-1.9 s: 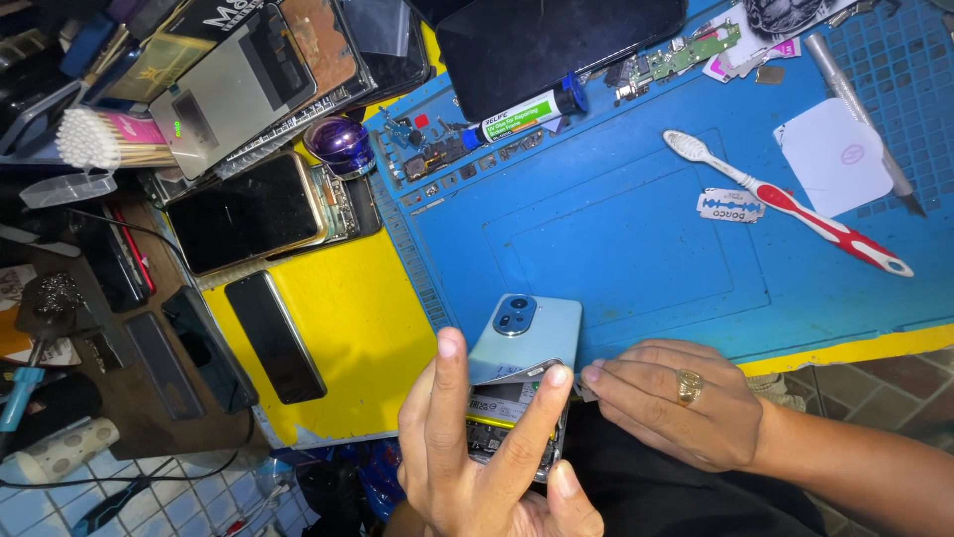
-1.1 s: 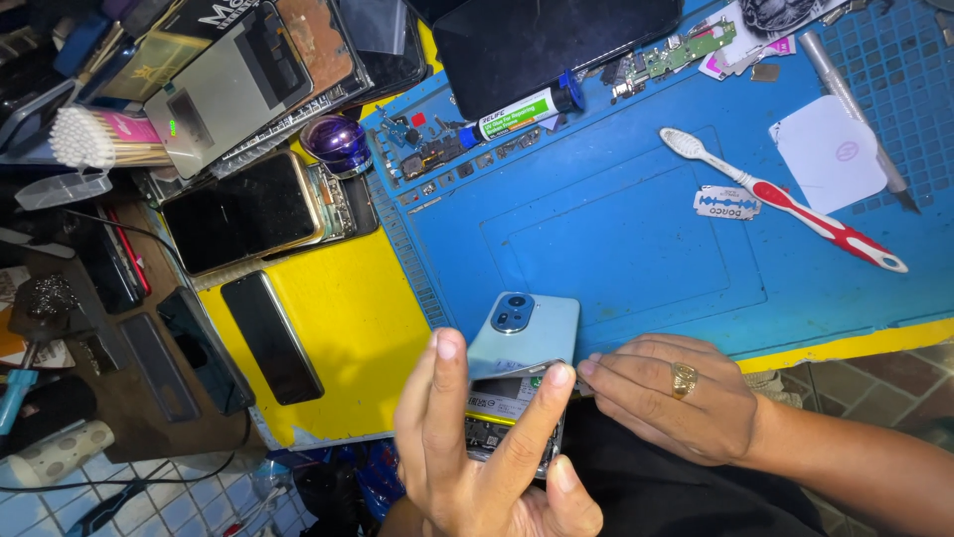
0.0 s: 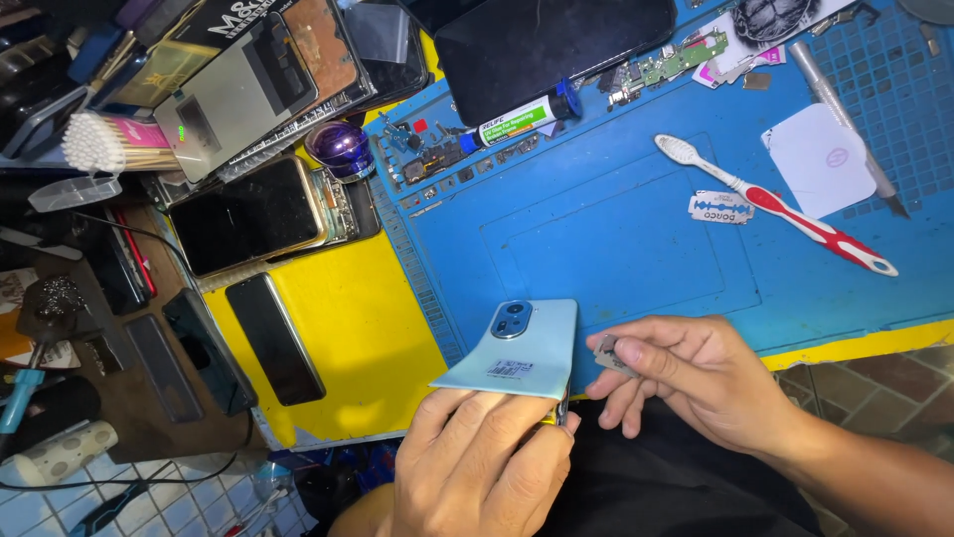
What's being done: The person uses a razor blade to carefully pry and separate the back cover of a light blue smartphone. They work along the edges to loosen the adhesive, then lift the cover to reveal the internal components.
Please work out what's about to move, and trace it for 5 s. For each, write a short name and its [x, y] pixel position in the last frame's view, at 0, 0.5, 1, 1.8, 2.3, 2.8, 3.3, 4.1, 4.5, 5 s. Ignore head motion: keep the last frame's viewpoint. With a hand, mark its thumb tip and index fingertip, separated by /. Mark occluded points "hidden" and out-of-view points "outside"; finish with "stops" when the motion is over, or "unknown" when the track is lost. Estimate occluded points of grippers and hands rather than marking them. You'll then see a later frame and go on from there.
light blue smartphone: [516, 379] [517, 371] [518, 371] [520, 359] stops
Dorco razor blade: [614, 357] [619, 356] [613, 367] [604, 386] [586, 378] stops
right hand: [627, 353]/[588, 345] [624, 354]/[585, 323] [637, 370]/[626, 355] [617, 387]/[603, 361] [599, 383]/[586, 359] stops

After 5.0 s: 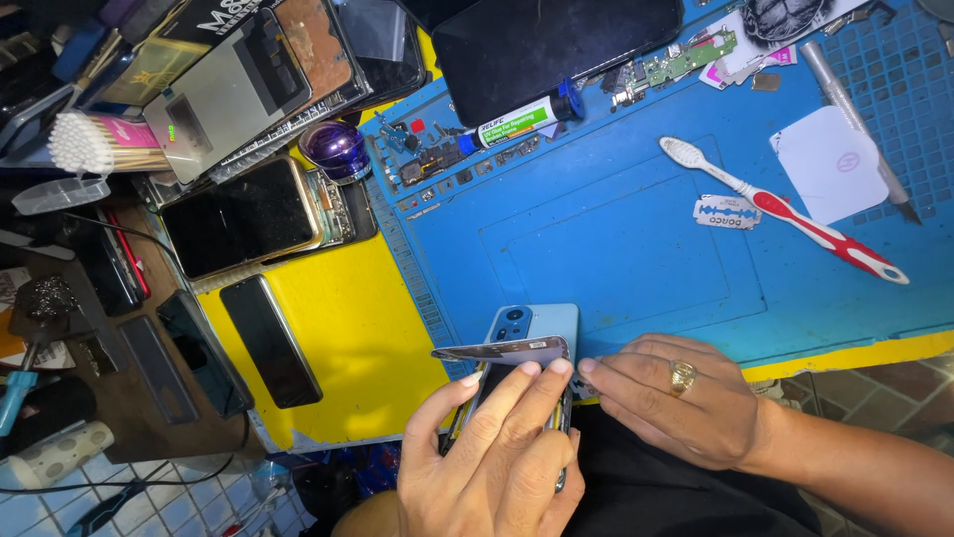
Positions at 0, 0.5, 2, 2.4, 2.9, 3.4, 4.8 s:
Dorco razor blade: [583, 386] [582, 384] [583, 385] [586, 376] [583, 378] [584, 372] [586, 361]
left hand: [561, 425]/[558, 459] [560, 428]/[557, 457] [548, 438]/[556, 463] [544, 438]/[556, 463] [544, 442]/[554, 464] [546, 441]/[554, 463] [568, 415]/[568, 411]
right hand: [596, 394]/[587, 369] [595, 390]/[586, 364] [595, 388]/[588, 367] [593, 383]/[589, 361] [594, 386]/[587, 363] [594, 378]/[588, 358] [596, 366]/[592, 349]

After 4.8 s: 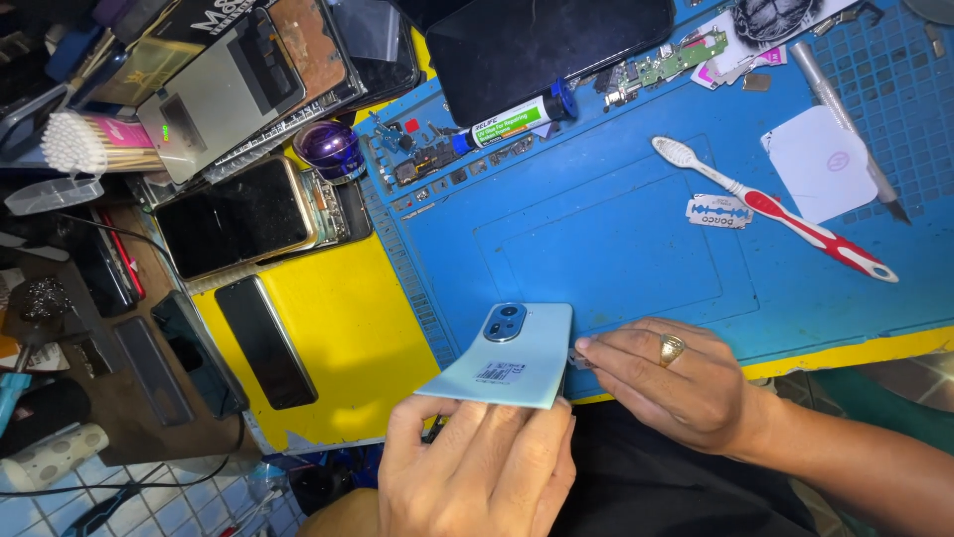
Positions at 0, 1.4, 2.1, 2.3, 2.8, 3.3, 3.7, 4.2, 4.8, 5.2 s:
light blue smartphone: [510, 379] [508, 365] [507, 367] [506, 367] [506, 368] [507, 368] [505, 368] [509, 362] stops
left hand: [558, 410]/[559, 406] [544, 410]/[556, 419] [545, 411]/[555, 420] [543, 411]/[554, 421] [539, 409]/[555, 419] [540, 409]/[554, 419] [534, 400]/[547, 419] [554, 391]/[550, 397] [553, 388]/[550, 407] [566, 385]/[555, 396]

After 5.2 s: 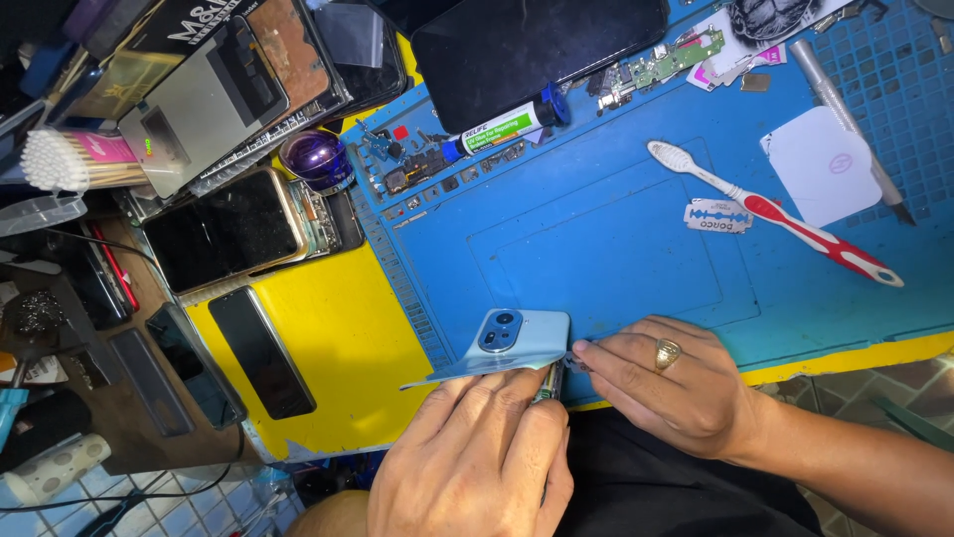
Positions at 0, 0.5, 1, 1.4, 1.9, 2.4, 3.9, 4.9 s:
light blue smartphone: [504, 379] [503, 377] [505, 379] [505, 377] [505, 377] [503, 377] [482, 405] [484, 403]
Dorco razor blade: [574, 362] [572, 361] [571, 363] [575, 361] [573, 358] [575, 355] [613, 298] [613, 298]
Dorco razor blade: [717, 216] [717, 216] [717, 216] [717, 216] [717, 216] [717, 216] [708, 262] [650, 352]
left hand: [561, 413]/[550, 420] [562, 411]/[552, 409] [559, 413]/[553, 409] [561, 415]/[553, 409] [558, 412]/[552, 407] [558, 411]/[551, 408] [536, 444]/[531, 440] [547, 437]/[526, 421]
right hand: [584, 365]/[582, 347] [585, 363]/[581, 346] [584, 364]/[580, 346] [587, 361]/[583, 343] [589, 358]/[582, 342] [590, 355]/[582, 339] [715, 279]/[701, 232] [660, 351]/[646, 317]

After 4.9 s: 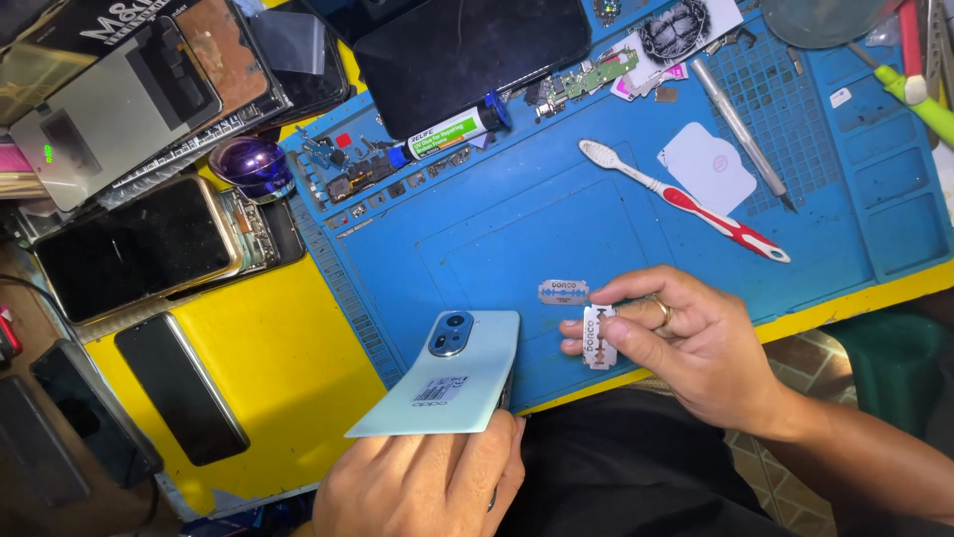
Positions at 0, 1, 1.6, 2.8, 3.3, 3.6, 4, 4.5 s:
light blue smartphone: [450, 392] [448, 393] [435, 398] [481, 345] [498, 312] [494, 312] stops
Dorco razor blade: [562, 291] [562, 291] hidden [546, 322] [554, 308] [548, 312] stops
Dorco razor blade: [599, 337] hidden [661, 224] stops
left hand: [516, 417]/[493, 407] [493, 432]/[497, 420] [471, 445]/[482, 428] [543, 371]/[520, 382] [544, 345]/[525, 332] [541, 347]/[525, 343] [539, 355]/[523, 358] [537, 356]/[522, 357]
right hand: [610, 330]/[594, 302] [632, 275]/[575, 265] [575, 301]/[567, 298] [563, 321]/[560, 306] [573, 310]/[570, 290] [563, 313]/[559, 291] [553, 315]/[550, 291] [556, 315]/[551, 292]

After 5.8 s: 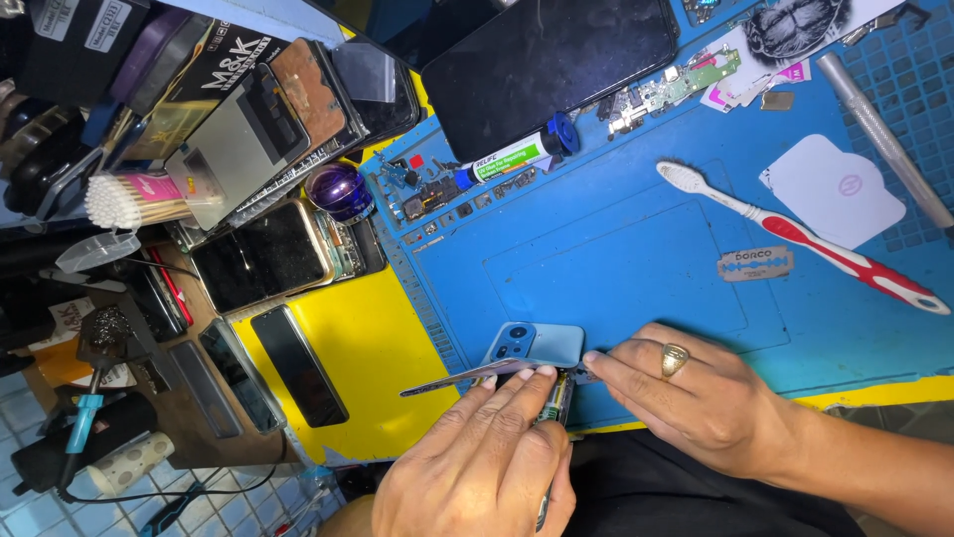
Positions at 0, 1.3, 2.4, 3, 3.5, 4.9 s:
light blue smartphone: [516, 385] [513, 389] [458, 445] [462, 465] [463, 449] [520, 428]
Dorco razor blade: [583, 373] [588, 368] hidden [528, 367] [526, 354] hidden
left hand: [556, 439]/[552, 432] [549, 436]/[551, 437] outside/[467, 530] [485, 512]/[366, 516] [517, 478]/[402, 453] [592, 470]/[487, 401]
right hand: [599, 375]/[591, 354] [608, 373]/[598, 358] [531, 447]/[488, 384] [547, 419]/[507, 388] [540, 407]/[509, 377] [582, 383]/[545, 333]

